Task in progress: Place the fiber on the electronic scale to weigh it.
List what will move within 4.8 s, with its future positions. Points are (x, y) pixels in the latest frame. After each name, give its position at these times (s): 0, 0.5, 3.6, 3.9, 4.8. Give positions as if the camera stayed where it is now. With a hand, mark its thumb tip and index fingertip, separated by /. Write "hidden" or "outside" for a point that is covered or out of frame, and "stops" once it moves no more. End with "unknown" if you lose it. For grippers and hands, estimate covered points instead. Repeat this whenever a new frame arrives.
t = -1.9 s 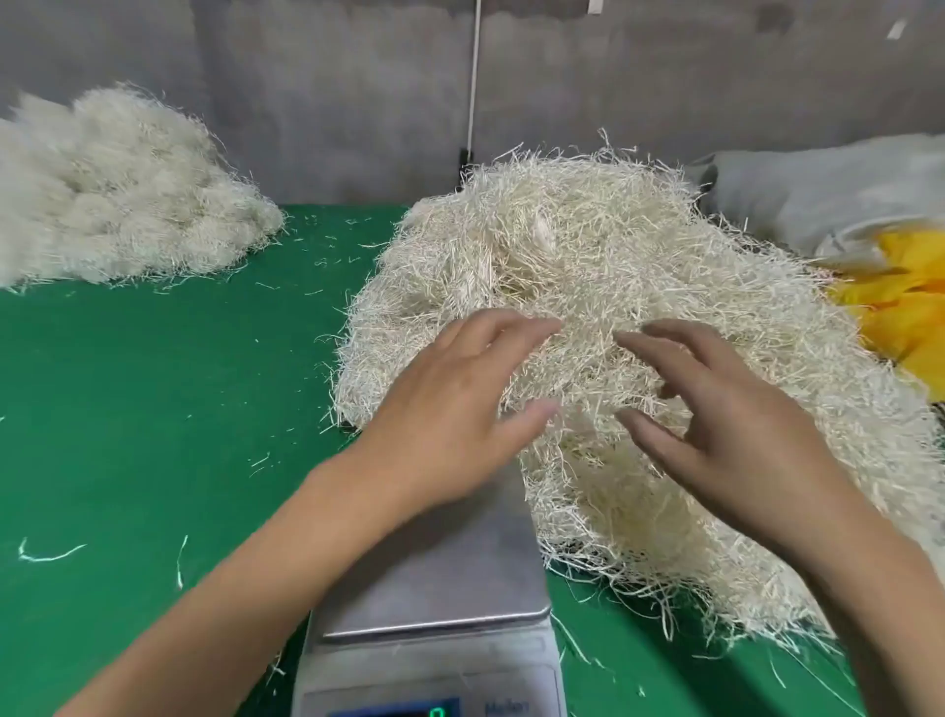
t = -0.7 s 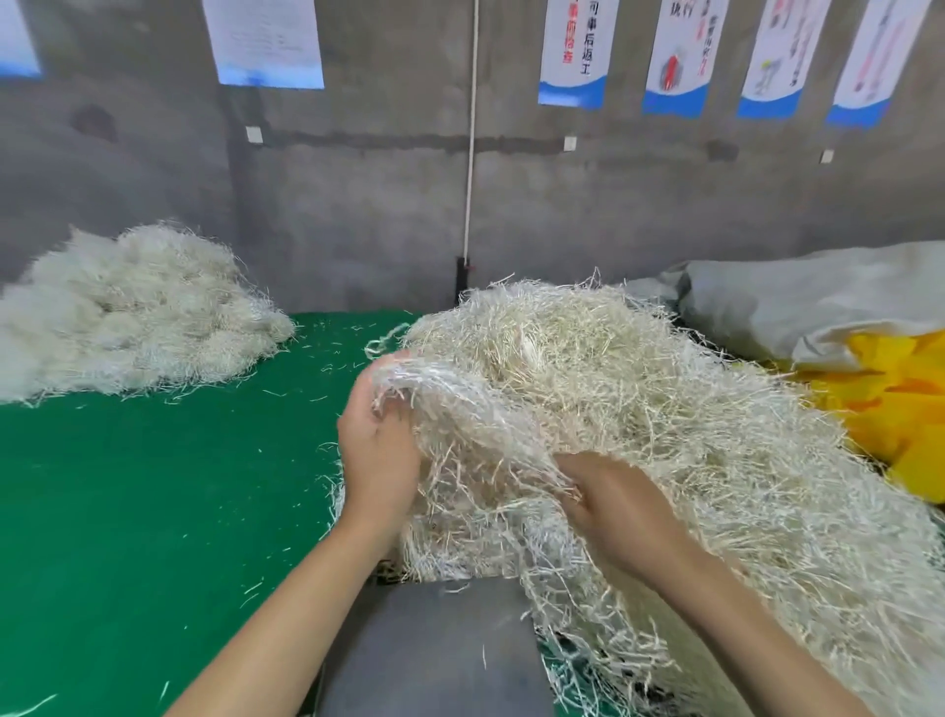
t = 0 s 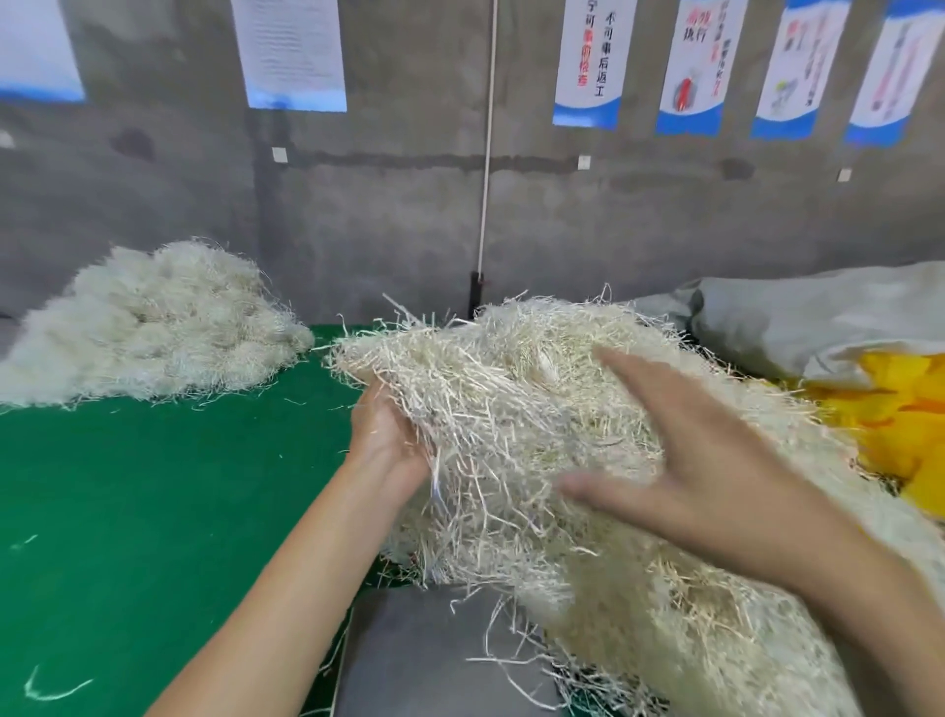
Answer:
bundle of pale fiber strands: (443, 407) (390, 401) hidden (365, 396) (409, 353)
left hand: (387, 377)/(419, 380) (369, 417)/(397, 422) unknown
right hand: (558, 498)/(585, 332) (538, 489)/(532, 497) (563, 511)/(556, 501) (606, 536)/(595, 522) (601, 570)/(557, 550)

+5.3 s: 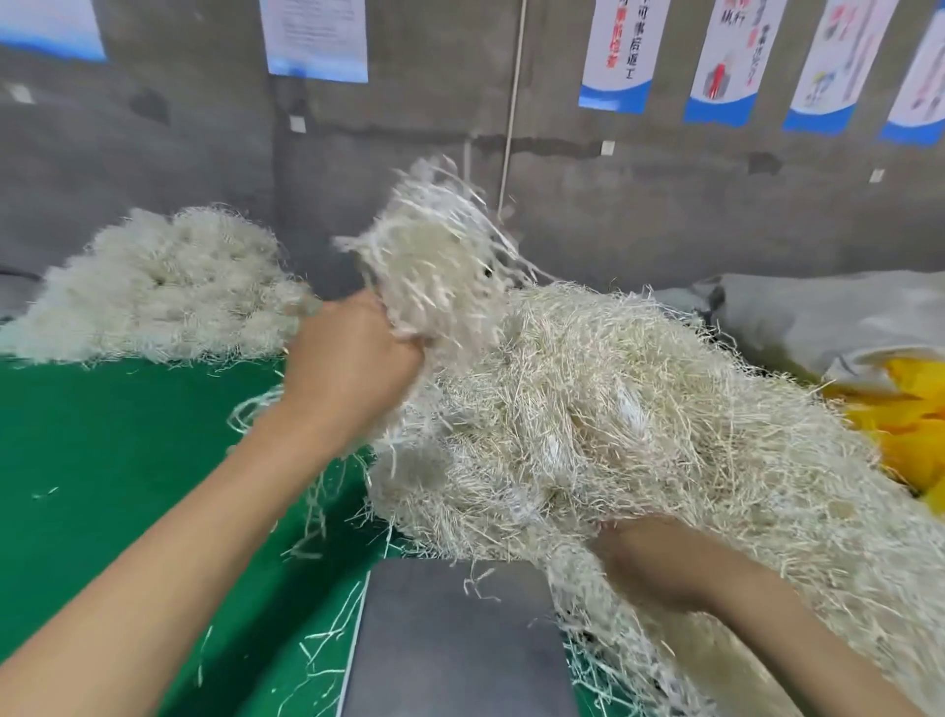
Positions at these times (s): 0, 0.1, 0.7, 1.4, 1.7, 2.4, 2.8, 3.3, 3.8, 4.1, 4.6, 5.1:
bundle of pale fiber strands: (428, 281) (460, 321) (491, 432) (467, 571) (431, 615) (439, 596) stops
left hand: (424, 325)/(387, 358) (452, 357)/(409, 373) (504, 409)/(487, 338) (475, 573)/(459, 493) (420, 633)/(441, 530) (348, 529)/(365, 488) (433, 572)/(428, 501) (437, 566)/(436, 505) (414, 542)/(414, 486) (490, 459)/(493, 443) (581, 399)/(563, 366) (545, 394)/(524, 404)
right hand: (602, 556)/(593, 563) (587, 532)/(566, 499) (482, 461)/(507, 342) (494, 594)/(491, 500) (465, 631)/(441, 557) (516, 582)/(493, 512) (499, 593)/(493, 524) (509, 599)/(505, 530) (591, 543)/(578, 510) (655, 464)/(653, 445) (605, 406)/(608, 424) (620, 378)/(621, 347)

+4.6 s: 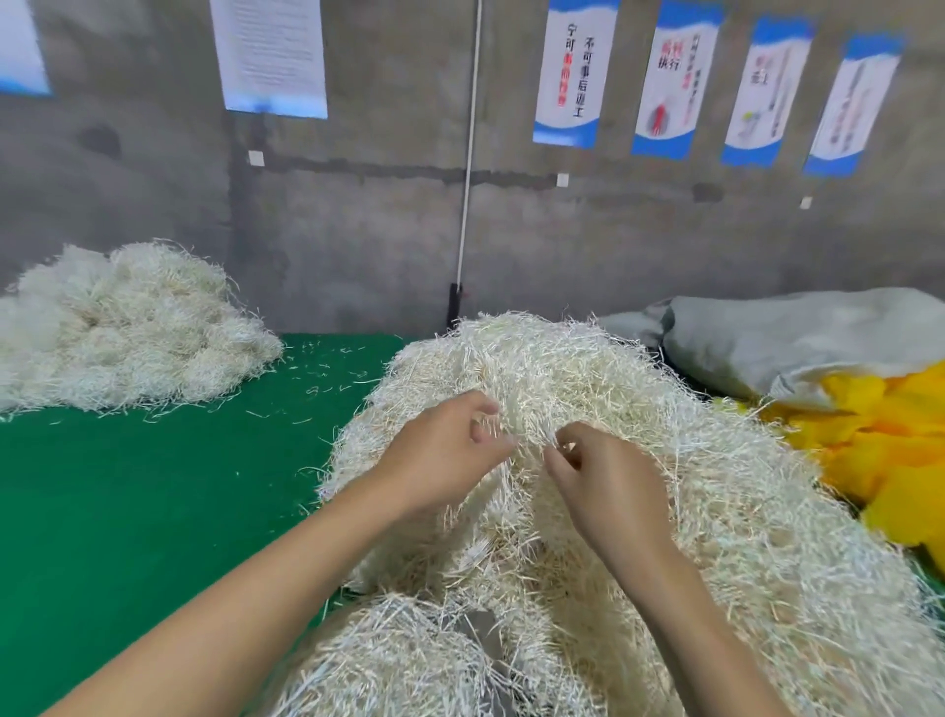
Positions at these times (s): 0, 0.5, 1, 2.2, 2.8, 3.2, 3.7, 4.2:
small tuft of pale fiber: hidden hidden (454, 390) (400, 396) (265, 371) (323, 367) (362, 382) (363, 313)
left hand: (520, 438)/(504, 403) (490, 431)/(469, 443) (453, 366)/(440, 385) (373, 335)/(374, 362) (238, 314)/(249, 323) (329, 346)/(321, 349) (332, 295)/(349, 306) (381, 315)/(383, 358)
right hand: (548, 442)/(552, 461) (556, 416)/(556, 383) (465, 420)/(503, 435) (510, 423)/(501, 399) (631, 435)/(620, 411) (521, 373)/(522, 295) (421, 415)/(412, 435) (416, 358)/(401, 300)

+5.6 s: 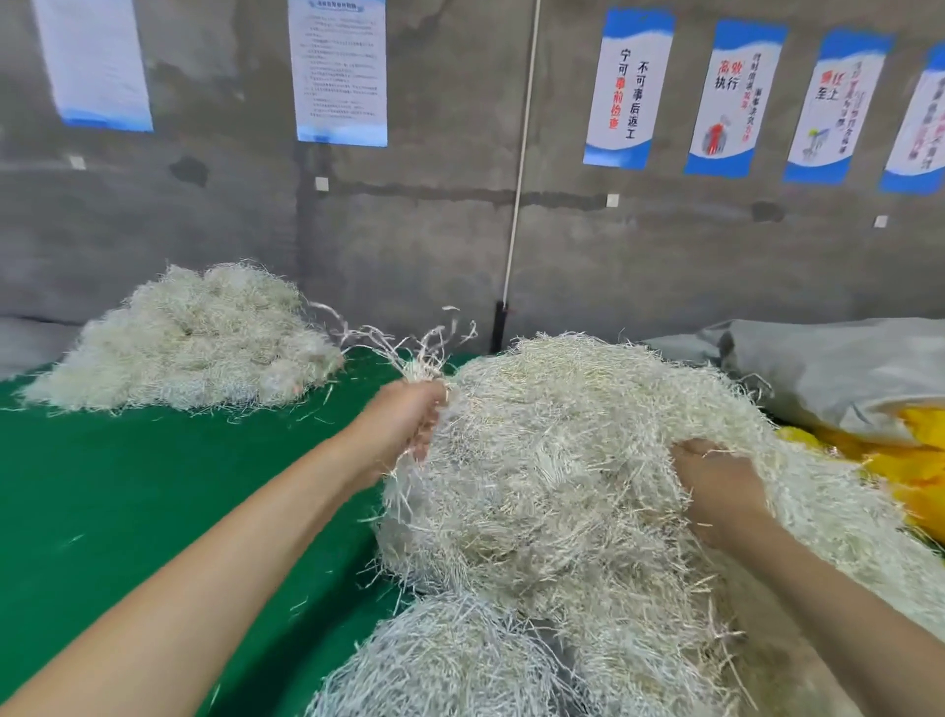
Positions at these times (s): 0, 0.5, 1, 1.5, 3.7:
bundle of pale fiber strands: (443, 661) (443, 661) (443, 661) outside outside
small tuft of pale fiber: (419, 381) (483, 454) (493, 520) (466, 648) hidden
left hand: (444, 398)/(449, 407) (500, 465)/(504, 450) (518, 534)/(525, 513) (441, 630)/(451, 623) unknown
right hand: (702, 488)/(677, 456) (610, 471)/(595, 422) (492, 556)/(478, 485) (488, 658)/(497, 667) unknown

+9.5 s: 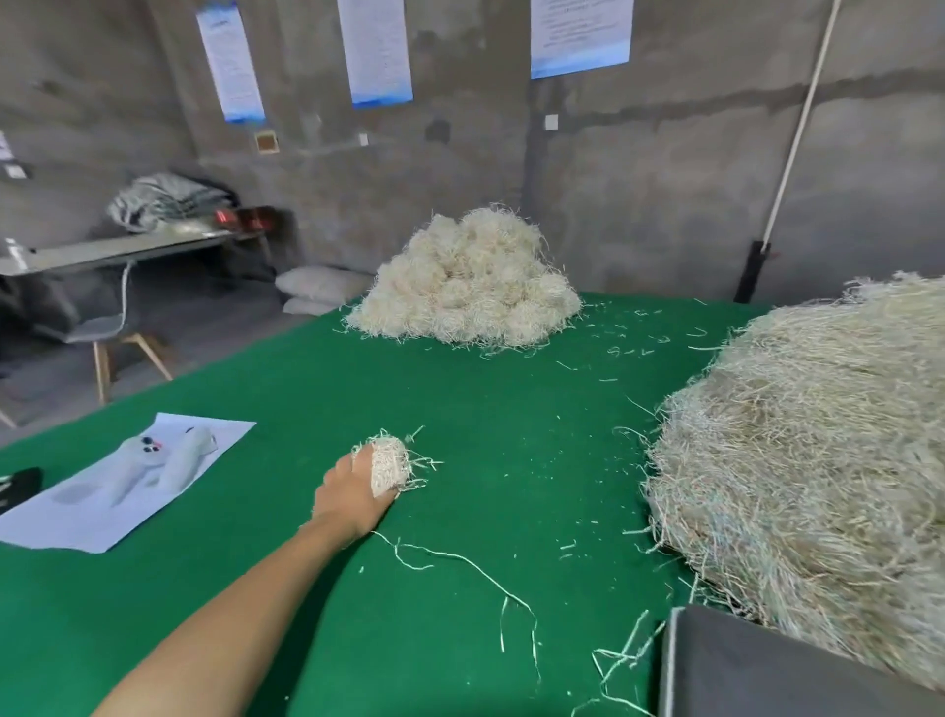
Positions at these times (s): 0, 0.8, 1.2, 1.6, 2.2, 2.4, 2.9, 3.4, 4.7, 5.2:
left hand: (397, 487)/(365, 444) outside outside outside (895, 247)/(865, 270) outside outside outside (883, 115)/(840, 153) outside

